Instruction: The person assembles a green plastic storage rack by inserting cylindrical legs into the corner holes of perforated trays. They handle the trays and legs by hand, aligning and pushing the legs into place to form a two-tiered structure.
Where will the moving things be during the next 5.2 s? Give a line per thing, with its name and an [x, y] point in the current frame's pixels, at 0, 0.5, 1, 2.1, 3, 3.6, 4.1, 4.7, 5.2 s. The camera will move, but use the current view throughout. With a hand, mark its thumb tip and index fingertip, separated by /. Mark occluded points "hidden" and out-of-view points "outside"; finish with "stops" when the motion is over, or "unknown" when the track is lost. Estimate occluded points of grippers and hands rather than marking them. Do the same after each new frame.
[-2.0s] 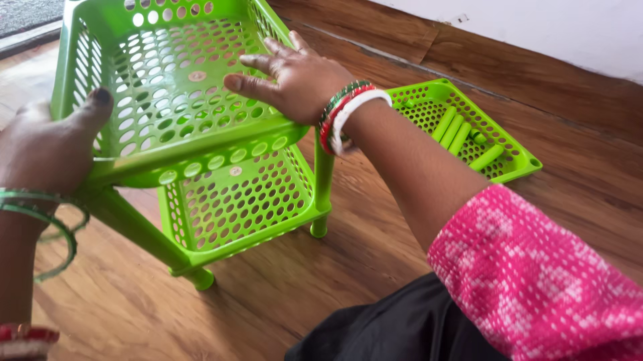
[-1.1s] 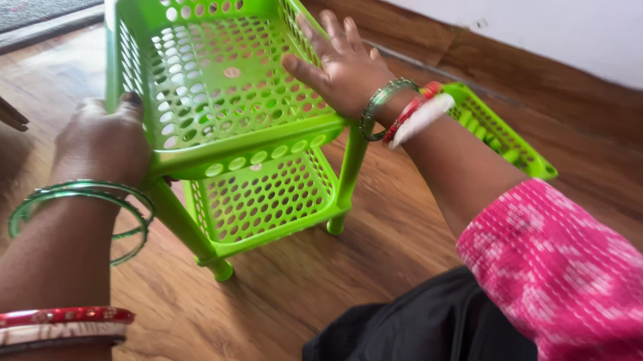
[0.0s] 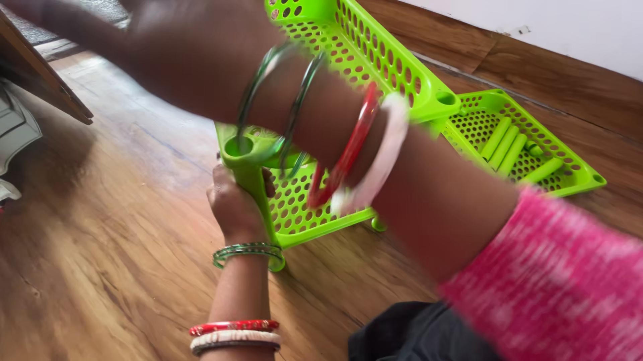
green two-tier plastic rack: [321, 115] [322, 106] [315, 120] [277, 113] [300, 106] [282, 118] [301, 118] [307, 120] [305, 124]
left hand: [218, 162]/[256, 163] [217, 159]/[251, 160] [206, 159]/[243, 167] [273, 121]/[198, 125] [266, 100]/[203, 57] [214, 112]/[199, 135] [411, 98]/[405, 67] [415, 97]/[424, 67] [394, 111]/[414, 78]
right hand: [143, 132]/[109, 70] [129, 146]/[138, 78] [178, 107]/[129, 91] [333, 145]/[354, 104] [305, 119]/[318, 64] [416, 93]/[431, 62] [415, 118]/[404, 103] [404, 120]/[395, 100] [400, 129]/[395, 105]

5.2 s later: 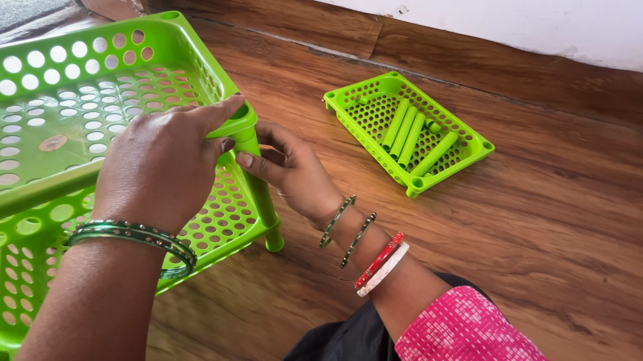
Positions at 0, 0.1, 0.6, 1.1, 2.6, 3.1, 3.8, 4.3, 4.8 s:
green two-tier plastic rack: [85, 191] [83, 191] [91, 190] [124, 171] [84, 192] [144, 188] [161, 186] [147, 182] [152, 176]
left hand: [222, 143]/[239, 98] [222, 145]/[235, 102] [227, 141]/[237, 105] [45, 64]/[9, 41] [160, 165]/[121, 153] outside outside outside outside
right hand: [243, 160]/[237, 130] [247, 164]/[243, 126] [265, 141]/[248, 120] [160, 61]/outside [226, 97]/[225, 114] [274, 93]/[278, 92] [261, 78]/[278, 81] [304, 77]/[294, 97] [293, 127]/[296, 112]

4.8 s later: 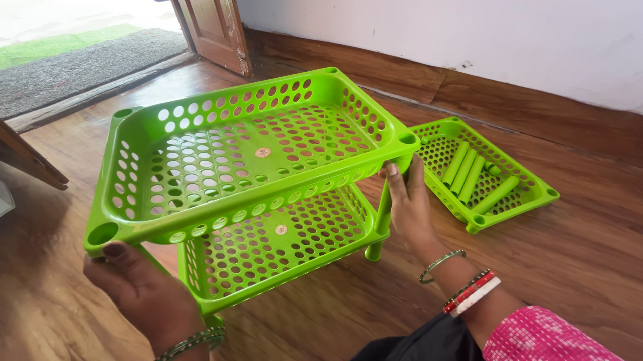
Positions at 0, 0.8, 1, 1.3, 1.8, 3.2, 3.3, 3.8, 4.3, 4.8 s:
green perforated plastic tray: [474, 172] [474, 172] [474, 172] [474, 172] [474, 172] [474, 172] [474, 172] [474, 172] [486, 179] [517, 219]
left hand: [110, 251]/[111, 242] [245, 208]/[215, 195] [250, 212]/[220, 198] [252, 211]/[219, 194] [283, 204]/[240, 182] [414, 171]/[396, 154] [438, 169]/[422, 156] [517, 197]/[501, 191] [503, 214]/[487, 210] [483, 231]/[468, 215]
right hand: [392, 165]/[391, 153] [355, 174]/[420, 113] [333, 180]/[354, 133] [334, 177]/[356, 139] [314, 200]/[326, 143] [404, 181]/[394, 160] [432, 178]/[419, 164] [501, 223]/[496, 216] [487, 258]/[483, 240] [513, 292]/[523, 293]

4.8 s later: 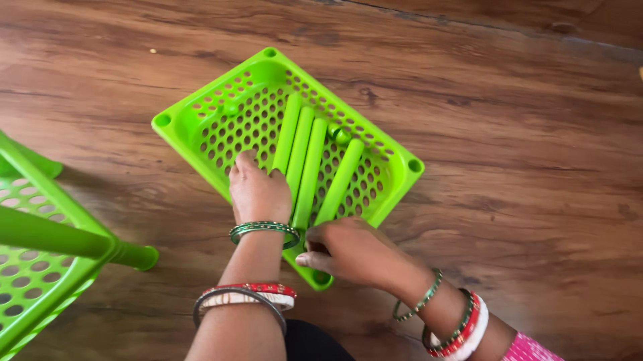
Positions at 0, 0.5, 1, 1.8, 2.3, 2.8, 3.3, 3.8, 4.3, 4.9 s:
green two-tier plastic rack: [45, 246] [45, 246] [45, 246] outside outside outside outside outside outside outside
green perforated plastic tray: [288, 160] [287, 184] stops
left hand: [272, 173]/[251, 155] [277, 187]/[267, 179] [281, 185]/[269, 182] unknown
right hand: [302, 260]/[317, 249] [286, 171]/[276, 159] [284, 163]/[287, 158] unknown

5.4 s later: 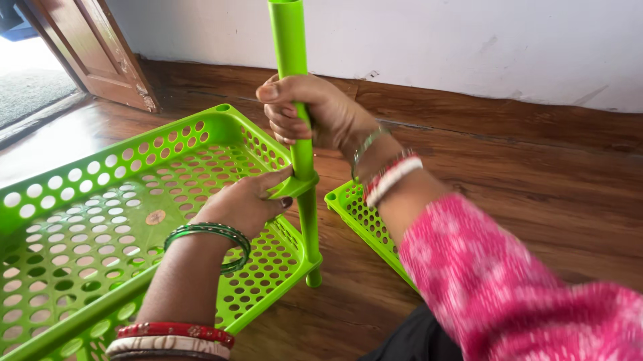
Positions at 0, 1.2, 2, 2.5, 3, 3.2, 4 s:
right hand: [258, 87]/[290, 108] [265, 74]/[273, 100] [271, 87]/[280, 116] [271, 111]/[294, 132] [262, 99]/[282, 123] [271, 94]/[275, 123] [258, 78]/[268, 108]

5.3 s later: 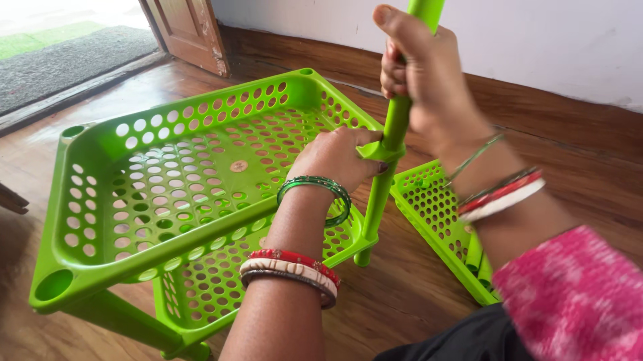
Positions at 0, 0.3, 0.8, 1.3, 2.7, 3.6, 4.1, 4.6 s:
green two-tier plastic rack: [231, 211] [230, 207] [233, 206] [239, 202] [246, 202] stops
green cylindrical plastic leg: [410, 60] [410, 51] [416, 52] [409, 55] [412, 73] [410, 78] [411, 64] [418, 55]
left hand: [382, 172]/[382, 138] [381, 171]/[377, 137] [385, 167]/[380, 133] [383, 167]/[379, 134] [387, 169]/[374, 152] [383, 171]/[376, 143] [385, 166]/[381, 132] [386, 166]/[376, 138]
right hand: [387, 16]/[400, 52] [375, 18]/[380, 44] outside/[422, 7] outside/[403, 7] [390, 37]/[397, 63] [387, 46]/[398, 74] [388, 73]/[391, 103] [379, 57]/[390, 78]

